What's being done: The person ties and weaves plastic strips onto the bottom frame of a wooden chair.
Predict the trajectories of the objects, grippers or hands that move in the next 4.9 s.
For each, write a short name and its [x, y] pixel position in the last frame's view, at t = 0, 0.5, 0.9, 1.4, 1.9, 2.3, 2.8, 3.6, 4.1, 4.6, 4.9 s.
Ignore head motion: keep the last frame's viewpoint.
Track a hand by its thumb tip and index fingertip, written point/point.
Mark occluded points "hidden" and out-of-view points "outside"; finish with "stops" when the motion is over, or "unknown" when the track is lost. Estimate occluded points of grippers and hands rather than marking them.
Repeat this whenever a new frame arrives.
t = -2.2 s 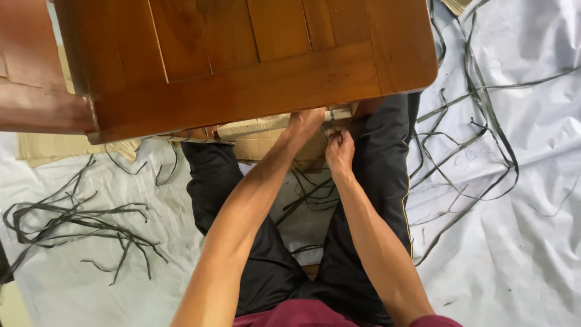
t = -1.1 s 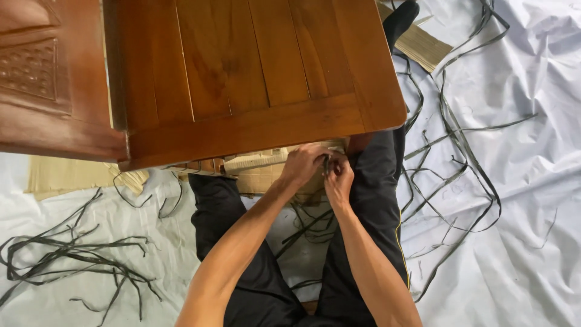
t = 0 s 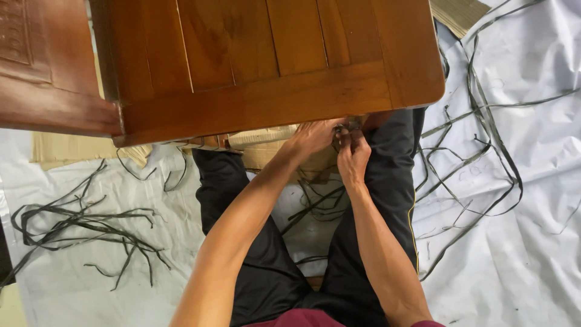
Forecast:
dark plastic strip: [341, 130] [345, 127] [341, 132] [347, 133] [347, 130] [340, 132] [341, 130] [335, 145] [334, 139] [335, 130] [336, 130]
left hand: [333, 127]/[346, 115] [337, 133]/[343, 117] [330, 130]/[329, 129] [339, 131]/[340, 122] [341, 120]/[338, 118] [331, 107]/[329, 103] [339, 125]/[337, 118] [334, 146]/[337, 142] [334, 144]/[332, 146] [330, 124]/[328, 125] [327, 118]/[325, 115]
right hand: [345, 131]/[342, 136] [349, 130]/[345, 141] [350, 130]/[344, 139] [343, 135]/[346, 130] [345, 134]/[350, 135] [342, 138]/[343, 145] [349, 132]/[348, 130] [338, 132]/[341, 129] [344, 127]/[346, 124] [337, 134]/[338, 129] [339, 130]/[340, 130]

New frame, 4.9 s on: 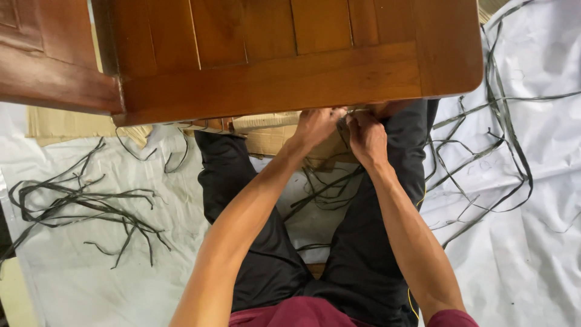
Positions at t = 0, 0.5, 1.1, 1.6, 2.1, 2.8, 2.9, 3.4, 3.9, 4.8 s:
wooden chair: [265, 45] [265, 45] [265, 45] [265, 45] [265, 45] [265, 45] [265, 45] [265, 45] [265, 45] [256, 73]
dark plastic strip: [346, 118] [344, 121] [346, 120] [347, 119] [345, 121] [352, 122] [351, 123] [352, 119] [344, 117] [322, 104]
left hand: [336, 105]/[334, 102] [340, 107]/[336, 101] [344, 117]/[346, 105] [345, 118]/[345, 106] [345, 117]/[347, 107] [347, 109]/[345, 103] [345, 105]/[345, 99] [347, 103]/[341, 94] [304, 133]/[301, 118] unknown
right hand: [349, 118]/[350, 118] [350, 116]/[353, 118] [347, 130]/[352, 120] [351, 123]/[352, 117] [347, 122]/[350, 116] [353, 117]/[356, 117] [351, 117]/[357, 118] [351, 119]/[355, 119] [348, 144]/[362, 132] [386, 115]/[399, 97]

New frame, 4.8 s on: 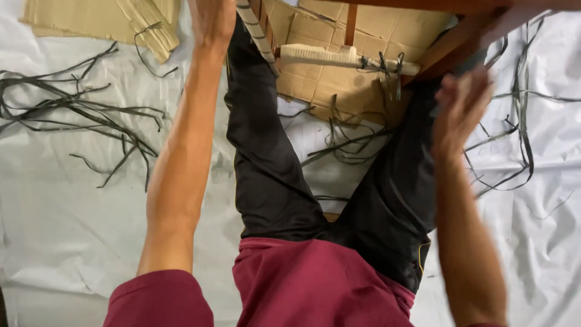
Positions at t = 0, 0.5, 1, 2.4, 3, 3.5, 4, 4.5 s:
wooden chair: [370, 6] [354, 22] hidden [337, 2] stops
dark plastic strip: [343, 114] [343, 114] [343, 114] [355, 111] [348, 81] [352, 67] [356, 45] [353, 73]
right hand: [462, 82]/[471, 71] [521, 18]/outside unknown

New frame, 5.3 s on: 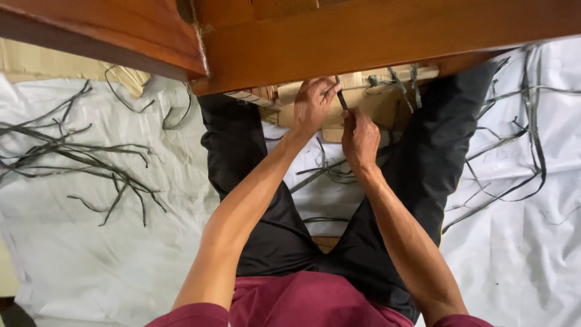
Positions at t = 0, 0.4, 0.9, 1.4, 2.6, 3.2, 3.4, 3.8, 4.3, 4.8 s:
dark plastic strip: [340, 95] [348, 104] [350, 107] [345, 98] [344, 101] [339, 103] [339, 111] [341, 107] [339, 102] [337, 100]
left hand: [337, 86]/[332, 83] [348, 108]/[345, 104] [355, 108]/[353, 105] [341, 98]/[339, 95] [342, 75]/[334, 66] [333, 111]/[331, 113] [337, 117]/[335, 116] [330, 121]/[335, 121] [333, 100]/[328, 103] [338, 97]/[330, 87]
right hand: [348, 113]/[347, 115] [354, 99]/[352, 99] [345, 108]/[345, 102] [346, 111]/[346, 110] [349, 110]/[352, 111] [352, 98]/[354, 95] [341, 95]/[342, 89] [350, 92]/[347, 85] [341, 94]/[341, 88] [339, 97]/[339, 86]

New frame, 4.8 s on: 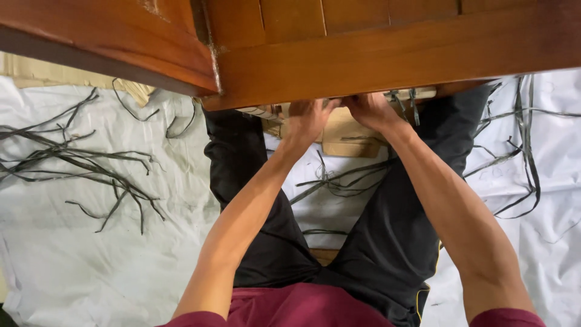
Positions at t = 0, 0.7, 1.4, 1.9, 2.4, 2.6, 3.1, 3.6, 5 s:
dark plastic strip: [338, 184] [338, 184] [338, 184] [338, 184] [338, 184] [338, 184] [328, 182] [330, 182] [330, 170]
left hand: [340, 97]/[332, 87] [344, 102]/[334, 88] [335, 95]/[334, 85] [340, 98]/[334, 82] [332, 96]/[329, 93] [316, 129]/[314, 123] [320, 191]/[317, 182] [329, 176]/[328, 156] [316, 159]/[320, 152]
right hand: [340, 97]/[341, 87] [340, 102]/[339, 92] [349, 108]/[346, 93] [352, 107]/[352, 97] [352, 131]/[355, 122] [365, 145]/[368, 142] [340, 173]/[337, 172] [339, 187]/[334, 183] [334, 175]/[332, 182]

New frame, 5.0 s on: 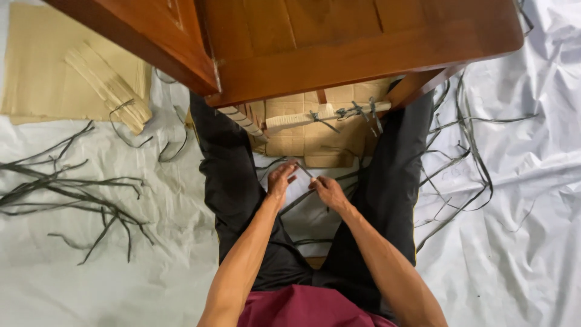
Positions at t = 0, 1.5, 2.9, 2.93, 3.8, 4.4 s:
dark plastic strip: [307, 174] [273, 166] [249, 156] [249, 157] [326, 156] [313, 151]
left hand: [293, 168]/[297, 162] [200, 135]/[191, 124] [201, 132]/[195, 122] [201, 132]/[195, 123] [219, 145]/[208, 134] [302, 147]/[306, 147]
right hand: [312, 180]/[311, 188] [327, 195]/[332, 196] [284, 173]/[281, 186] [289, 173]/[285, 186] [344, 155]/[341, 169] [323, 149]/[312, 152]

